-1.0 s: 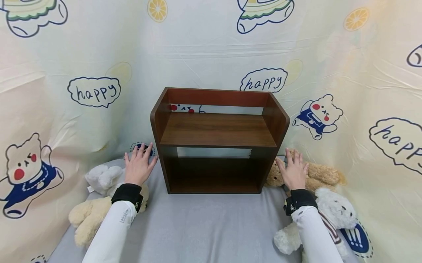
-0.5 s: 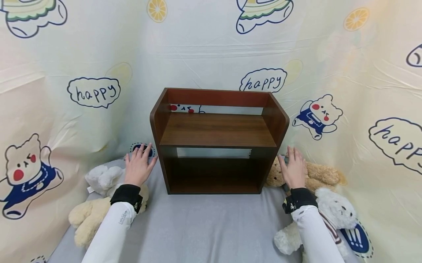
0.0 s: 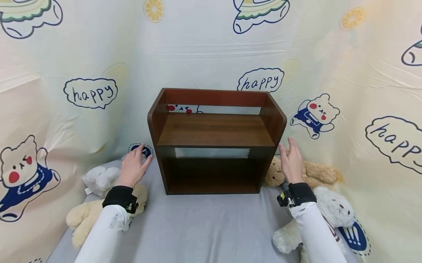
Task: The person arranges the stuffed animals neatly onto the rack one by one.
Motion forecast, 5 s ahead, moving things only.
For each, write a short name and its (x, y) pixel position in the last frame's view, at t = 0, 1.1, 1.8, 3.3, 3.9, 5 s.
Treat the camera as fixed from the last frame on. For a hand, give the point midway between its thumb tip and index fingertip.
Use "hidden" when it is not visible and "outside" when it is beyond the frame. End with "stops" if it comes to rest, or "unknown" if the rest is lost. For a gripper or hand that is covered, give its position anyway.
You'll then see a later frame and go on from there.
cream plush puppy: (96, 211) (96, 211) (96, 211) (96, 211) (96, 211) (115, 214)
left hand: (141, 150) (120, 157) (120, 168) (117, 191) (116, 195) (116, 206)
right hand: (280, 140) (271, 131) (270, 133) stops

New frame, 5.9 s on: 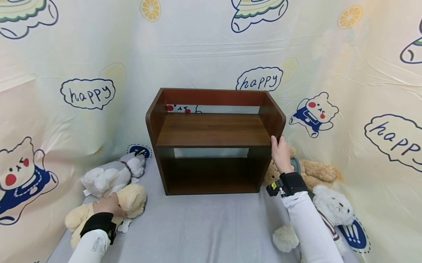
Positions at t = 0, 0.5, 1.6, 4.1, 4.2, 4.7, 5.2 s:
cream plush puppy: (115, 212) (115, 215) (112, 207) hidden (161, 182) (171, 166) (184, 149)
left hand: (114, 208) (113, 209) (109, 201) unknown

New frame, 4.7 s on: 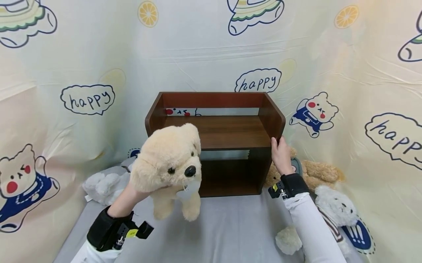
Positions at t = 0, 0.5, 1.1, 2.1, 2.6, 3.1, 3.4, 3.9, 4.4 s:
cream plush puppy: (169, 169) (182, 153) (196, 134) (220, 108) (228, 104) (235, 107) stops

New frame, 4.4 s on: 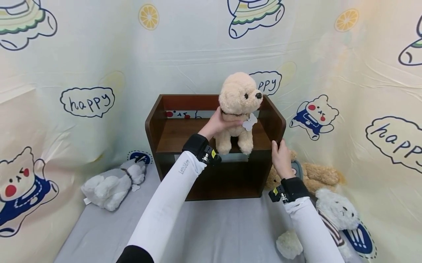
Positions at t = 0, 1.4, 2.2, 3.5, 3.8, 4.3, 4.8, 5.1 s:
cream plush puppy: (237, 111) (248, 109) stops
left hand: (233, 112) (232, 113) (232, 115) (222, 141) (223, 143) (222, 155) (216, 164) (213, 169)

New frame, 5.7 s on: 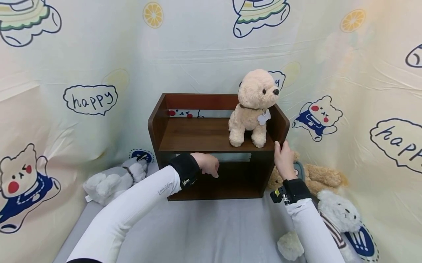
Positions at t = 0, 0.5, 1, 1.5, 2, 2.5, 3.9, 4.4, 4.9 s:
left hand: (210, 176) (201, 182) (194, 188) (183, 192) (174, 196) (158, 199) (142, 173) (138, 166) (130, 159)

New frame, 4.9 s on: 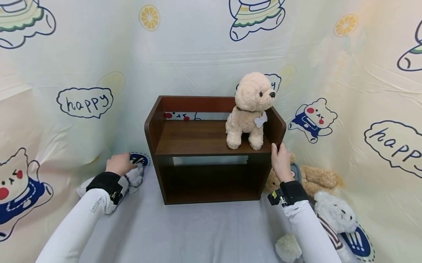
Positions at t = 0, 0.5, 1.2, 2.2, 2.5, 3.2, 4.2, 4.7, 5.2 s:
grey and white plush husky: (129, 180) (129, 180) (129, 180) (129, 180) (129, 180) (116, 182) (116, 182) hidden hidden
left hand: (126, 163) (119, 166) (110, 170) (106, 182) (102, 184) (98, 185) (97, 187) unknown

